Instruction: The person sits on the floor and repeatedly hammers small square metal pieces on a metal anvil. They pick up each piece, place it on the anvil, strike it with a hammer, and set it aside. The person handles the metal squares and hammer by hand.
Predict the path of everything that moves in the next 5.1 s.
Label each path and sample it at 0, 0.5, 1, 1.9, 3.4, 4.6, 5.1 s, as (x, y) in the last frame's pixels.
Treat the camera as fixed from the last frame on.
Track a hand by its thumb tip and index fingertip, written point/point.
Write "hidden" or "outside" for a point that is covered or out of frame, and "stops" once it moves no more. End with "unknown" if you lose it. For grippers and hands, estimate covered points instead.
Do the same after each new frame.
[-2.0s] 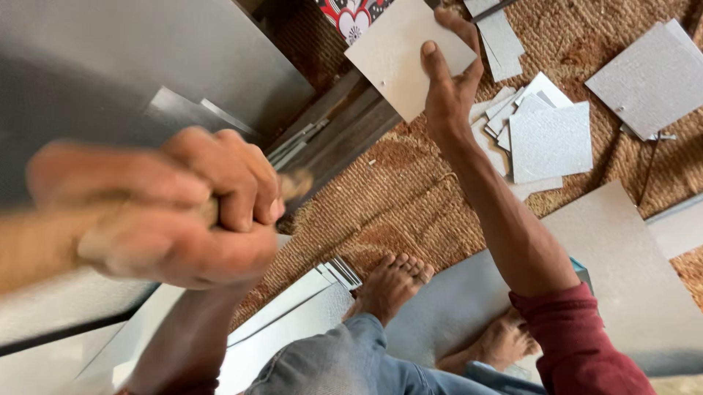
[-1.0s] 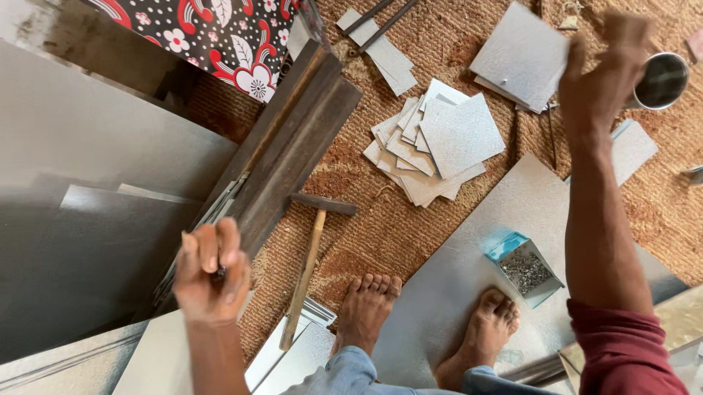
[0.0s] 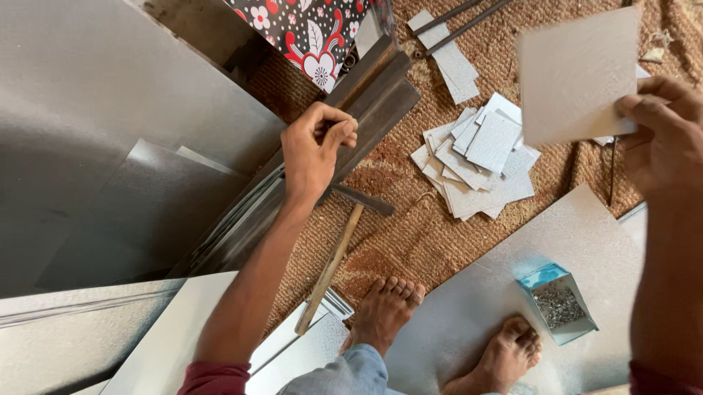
wooden-handled hammer: (344, 241) (344, 241) (344, 241) (344, 241) (342, 232) (308, 129) (221, 135)
large square metal piece: (578, 76) (508, 109) (427, 145) (437, 162) (384, 82) (375, 90) (377, 96)
left hand: (354, 121)/(351, 121) (347, 106)/(344, 100) (372, 170)/(381, 182) (386, 202)/(374, 160) (330, 262)/(322, 260) (305, 180)/(285, 186) (246, 183)/(279, 223)
right hand: (618, 103)/(622, 96) (476, 157)/(482, 137) (442, 198)/(430, 183) (513, 155)/(495, 141) (403, 75)/(400, 85) (389, 79)/(415, 81) (393, 83)/(432, 87)

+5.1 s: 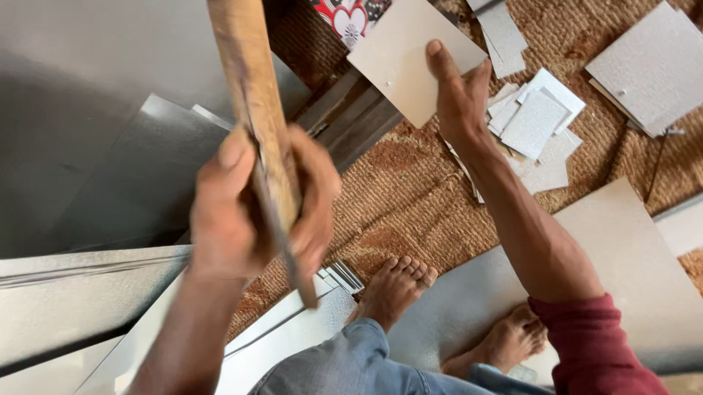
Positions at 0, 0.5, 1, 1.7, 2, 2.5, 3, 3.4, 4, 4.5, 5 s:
wooden-handled hammer: (253, 93) (111, 260) (299, 113) (364, 207) (357, 218) stops
large square metal piece: (415, 59) (413, 55) (414, 56) (666, 70) stops
small rectangular metal piece: (534, 124) (534, 124) (534, 124) (534, 124) (534, 124) (540, 121) (549, 121) (489, 142) (472, 165) (447, 152) (435, 107)
left hand: (275, 152)/(307, 198) (263, 200)/(292, 204) (334, 179)/(319, 186) (338, 231)/(345, 243) (389, 262)/(402, 261) (400, 157)/(401, 155) (380, 86)/(374, 84) (446, 191)/(422, 119) (443, 214)/(430, 138) (429, 196)/(406, 137) (382, 190)/(371, 170)
right hand: (432, 45)/(471, 54) (425, 45)/(454, 51) (429, 40)/(446, 41) outside (565, 123)/(583, 89) (513, 160)/(562, 94) (568, 116)/(577, 101) (511, 137)/(521, 117) (499, 189)/(488, 148) (486, 177)/(463, 155) (449, 117)/(440, 130)

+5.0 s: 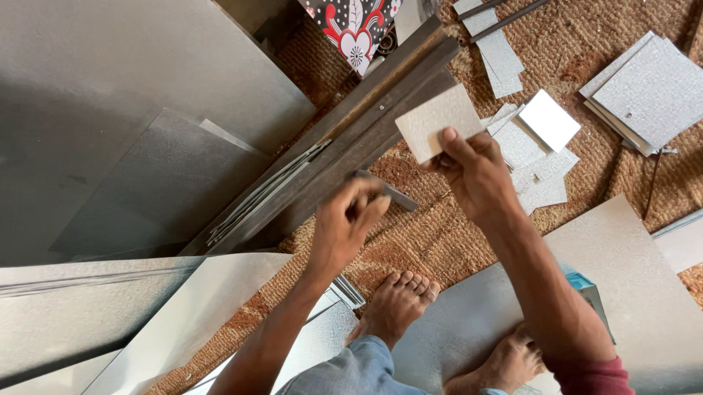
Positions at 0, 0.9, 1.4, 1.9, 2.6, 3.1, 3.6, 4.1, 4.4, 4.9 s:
wooden-handled hammer: (387, 193) (331, 181) (322, 121) (345, 128) (346, 148) (360, 164) (374, 215) (328, 254) stops
small rectangular metal piece: (438, 123) (414, 99) (412, 100) (412, 100) (410, 100) (412, 98) (646, 71) (650, 78) stops
small shiny square metal piece: (549, 121) (549, 121) (549, 121) (549, 121) (549, 121) (549, 121) (549, 121) (543, 115) (550, 119) (498, 123)
left hand: (386, 203)/(374, 184) (316, 229)/(306, 234) (318, 163)/(302, 167) (333, 173)/(312, 193) (330, 196)/(323, 204) (343, 213)/(326, 237) (339, 238)/(331, 233) (395, 246)/(388, 247) (394, 184)/(396, 178) (381, 108)/(374, 101)
right hand: (451, 133)/(442, 146) (415, 107)/(412, 127) (414, 104)/(406, 124) (415, 106)/(406, 119) (416, 101)/(406, 114) (411, 106)/(402, 120) (642, 90)/(606, 108) (524, 144)/(561, 100) (544, 128)/(562, 103) (520, 118)/(510, 109)

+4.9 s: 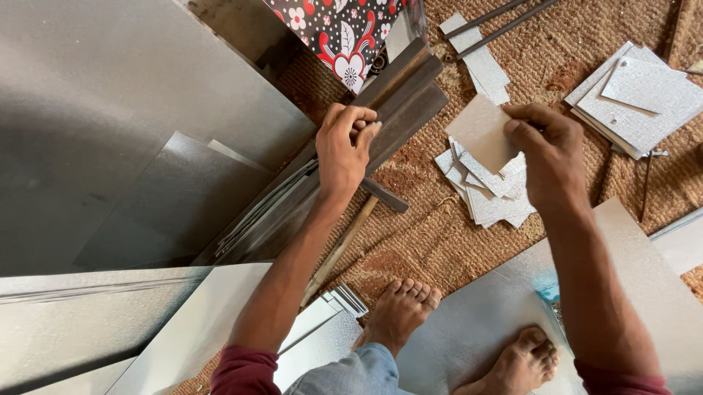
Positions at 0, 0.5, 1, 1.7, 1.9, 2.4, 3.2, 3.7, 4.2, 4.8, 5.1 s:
wooden-handled hammer: (349, 236) (349, 236) (349, 236) (349, 236) (349, 236) (349, 236) (354, 241) (302, 163) (330, 145) (293, 155) (153, 338)
small shiny square metal piece: (484, 133) (421, 161) (415, 162) (406, 171) (405, 172) (432, 117) (397, 111) stops
left hand: (377, 123)/(371, 116) (397, 171)/(402, 171) (409, 184)/(409, 175) (423, 204)/(409, 163) (420, 205)/(406, 165) (379, 209)/(369, 184) (355, 270)/(350, 267) (317, 189)/(305, 190) (319, 198)/(302, 193) (339, 191)/(338, 213) (243, 281)/(275, 263)
right hand: (511, 127)/(501, 119) (444, 161)/(456, 126) (413, 207)/(423, 155) (417, 226)/(412, 174) (417, 225)/(413, 173) (426, 152)/(447, 100) (399, 142)/(408, 89) stops

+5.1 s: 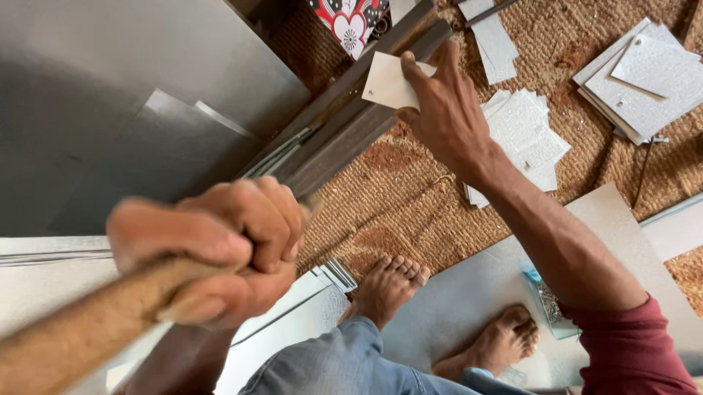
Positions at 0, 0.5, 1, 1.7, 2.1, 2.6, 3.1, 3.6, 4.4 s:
wooden-handled hammer: (99, 324) (90, 188) (371, 200) (379, 202) stops
small shiny square metal piece: (394, 81) (392, 81) (554, 51) (678, 61) stops
small rectangular metal piece: (518, 121) (518, 121) (518, 121) (518, 121) (518, 121) (523, 110) (556, 106) (461, 149) (430, 133)
left hand: (229, 252)/(264, 236) (255, 202)/(279, 203) (343, 239)/(329, 239) (373, 197)/(373, 207) (379, 150)/(380, 146) (383, 95)/(381, 89) (374, 102)/(362, 75) (447, 192)/(419, 121) (421, 170)/(393, 112)
right hand: (401, 109)/(409, 58) (402, 106)/(405, 55) (537, 91)/(589, 39) (486, 150)/(508, 85) (489, 147)/(511, 75) (500, 143)/(529, 75) (561, 95)/(560, 76) (494, 148)/(469, 106) (444, 163)/(431, 160)

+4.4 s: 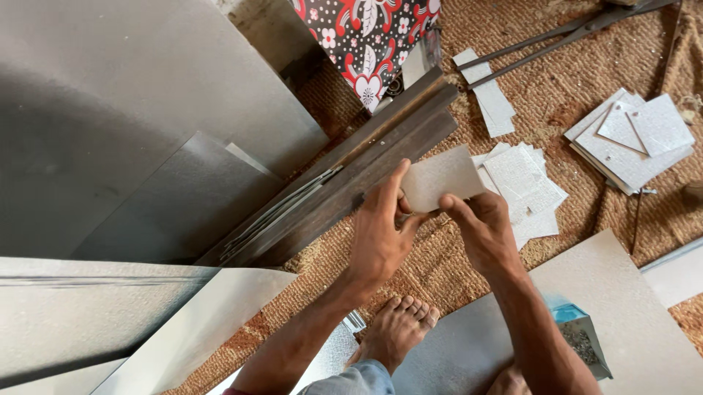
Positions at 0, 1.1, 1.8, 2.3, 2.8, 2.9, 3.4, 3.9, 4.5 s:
wooden-handled hammer: (358, 201) (336, 183) (347, 152) (348, 163) (338, 186) (349, 185) (367, 235) (411, 240) (515, 257)
small rectangular metal piece: (442, 179) (412, 142) (408, 141) (409, 141) (408, 141) (409, 142) (412, 144) (598, 131) (598, 131)
left hand: (430, 213)/(405, 159) (319, 235)/(310, 236) (329, 203)/(310, 202) (330, 217)/(347, 229) (338, 226)/(329, 244) (336, 229)/(324, 253) (351, 272)/(342, 265) (359, 262)/(361, 253) (391, 189)/(392, 185)
right hand: (452, 207)/(439, 203) (412, 152)/(407, 161) (409, 148)/(405, 156) (409, 149)/(405, 158) (407, 153)/(401, 160) (408, 150)/(404, 157) (420, 146)/(413, 153) (533, 173)/(544, 177) (498, 185)/(529, 169)

